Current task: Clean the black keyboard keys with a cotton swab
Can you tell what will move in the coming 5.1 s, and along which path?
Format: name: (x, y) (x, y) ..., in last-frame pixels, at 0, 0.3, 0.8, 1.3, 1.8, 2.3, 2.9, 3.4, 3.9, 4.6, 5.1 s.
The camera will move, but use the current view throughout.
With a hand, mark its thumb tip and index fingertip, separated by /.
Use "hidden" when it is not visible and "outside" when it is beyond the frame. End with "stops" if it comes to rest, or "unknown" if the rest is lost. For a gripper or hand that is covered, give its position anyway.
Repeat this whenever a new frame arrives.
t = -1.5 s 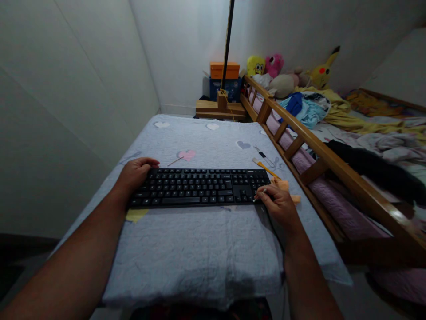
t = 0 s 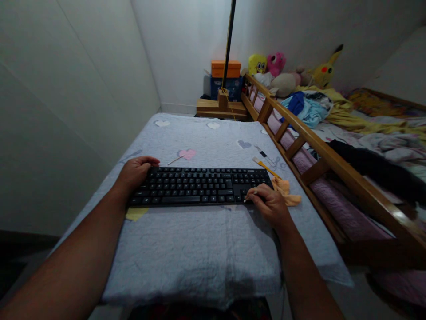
cotton swab: (250, 196) (248, 197) (246, 197) (241, 198) (241, 194) (241, 193) (243, 191) (247, 192) (248, 196) (239, 184) (239, 189)
right hand: (250, 194)/(246, 199) (248, 195)/(243, 200) (246, 195)/(242, 200) (242, 196)/(237, 200) (243, 193)/(237, 196) (243, 192)/(237, 195) (244, 190)/(239, 194) (247, 191)/(243, 194) (248, 194)/(245, 199) (240, 183)/(234, 186) (240, 187)/(234, 191)

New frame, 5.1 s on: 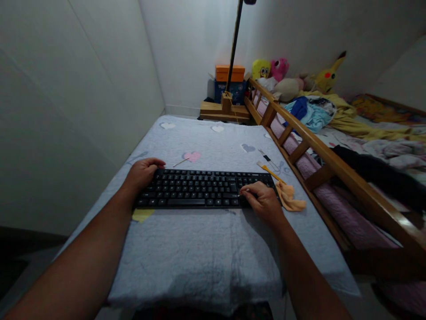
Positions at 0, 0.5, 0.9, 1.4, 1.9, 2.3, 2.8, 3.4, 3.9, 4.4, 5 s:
cotton swab: (244, 193) (243, 194) (244, 197) (244, 196) (245, 199) (245, 200) (243, 202) (235, 203) (235, 197) stops
right hand: (245, 191)/(238, 194) (245, 193)/(239, 196) (245, 195)/(240, 199) (246, 194)/(241, 198) (247, 197)/(242, 201) (246, 198)/(242, 204) (244, 199)/(239, 204) (237, 201)/(231, 204) (236, 195)/(230, 199) stops

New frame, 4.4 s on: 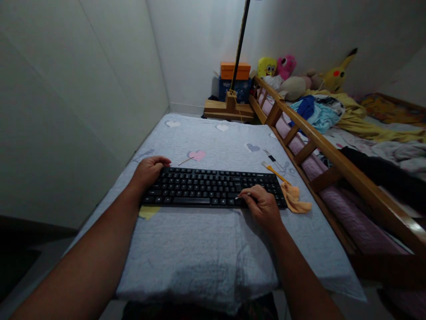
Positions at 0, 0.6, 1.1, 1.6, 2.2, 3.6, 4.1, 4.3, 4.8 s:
cotton swab: (242, 196) (243, 196) (246, 197) (250, 194) (249, 194) (243, 196) (236, 192) (241, 191) (248, 189)
right hand: (244, 194)/(239, 198) (243, 195)/(238, 199) (248, 195)/(243, 199) (251, 192)/(246, 194) (250, 193)/(245, 196) (244, 193)/(239, 196) (237, 191)/(231, 194) (242, 188)/(237, 192) (249, 187)/(244, 190)

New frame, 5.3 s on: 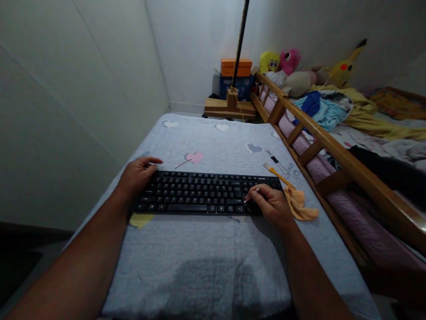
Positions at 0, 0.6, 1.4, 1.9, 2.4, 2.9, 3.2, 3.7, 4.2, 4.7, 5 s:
cotton swab: (251, 196) (248, 195) (249, 199) (248, 201) (249, 199) (249, 199) (248, 200) (248, 198) (248, 194) (243, 200) (240, 203)
left hand: (157, 167)/(161, 164) (198, 184)/(200, 185) (223, 209)/(228, 209) (225, 210)/(227, 208) (226, 207)/(227, 207) (231, 203)/(230, 204) (230, 203)/(229, 203) (230, 200)/(230, 202) (228, 198)/(229, 201) (224, 198)/(225, 200) (190, 180)/(194, 179)
right hand: (252, 191)/(248, 200) (249, 193)/(245, 198) (248, 195)/(244, 203) (247, 196)/(244, 205) (248, 194)/(243, 202) (247, 195)/(244, 204) (248, 195)/(243, 203) (247, 195)/(243, 203) (247, 193)/(242, 200) (242, 199)/(237, 204) (240, 202)/(236, 207)

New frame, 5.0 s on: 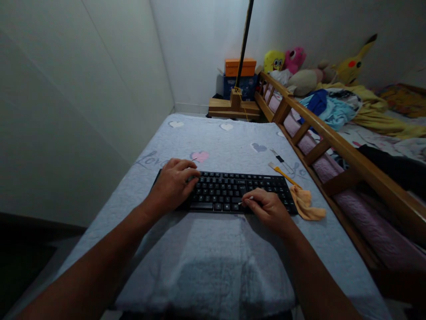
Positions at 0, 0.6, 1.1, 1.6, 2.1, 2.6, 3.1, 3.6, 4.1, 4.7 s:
cotton swab: (246, 201) (245, 203) (242, 202) (238, 201) (241, 201) (243, 201) (243, 205) (241, 208) (237, 208) (236, 202)
left hand: (197, 178)/(200, 178) (162, 168)/(164, 167) (163, 168)/(167, 169) stops
right hand: (246, 201)/(242, 206) (245, 202)/(242, 209) (242, 200)/(237, 205) (239, 202)/(234, 205) (243, 200)/(238, 205) (244, 199)/(239, 204) (245, 203)/(241, 210) (242, 205)/(239, 212) (237, 206)/(232, 213) (237, 201)/(232, 205)

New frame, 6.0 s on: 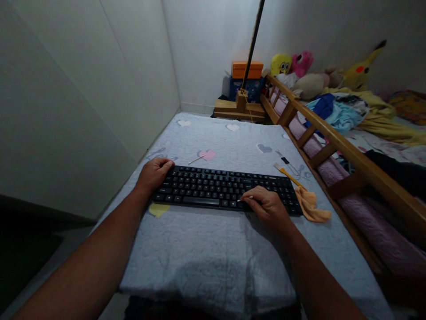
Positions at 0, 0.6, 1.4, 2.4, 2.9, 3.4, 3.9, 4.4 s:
cotton swab: (245, 198) (250, 201) (251, 201) (248, 205) (244, 204) (244, 199) (238, 197) (235, 197)
right hand: (246, 198)/(240, 202) (251, 199)/(248, 205) (252, 199)/(247, 204) (248, 203)/(245, 209) (244, 202)/(239, 208) (244, 199)/(238, 203) (238, 196)/(233, 201) (236, 196)/(231, 201)

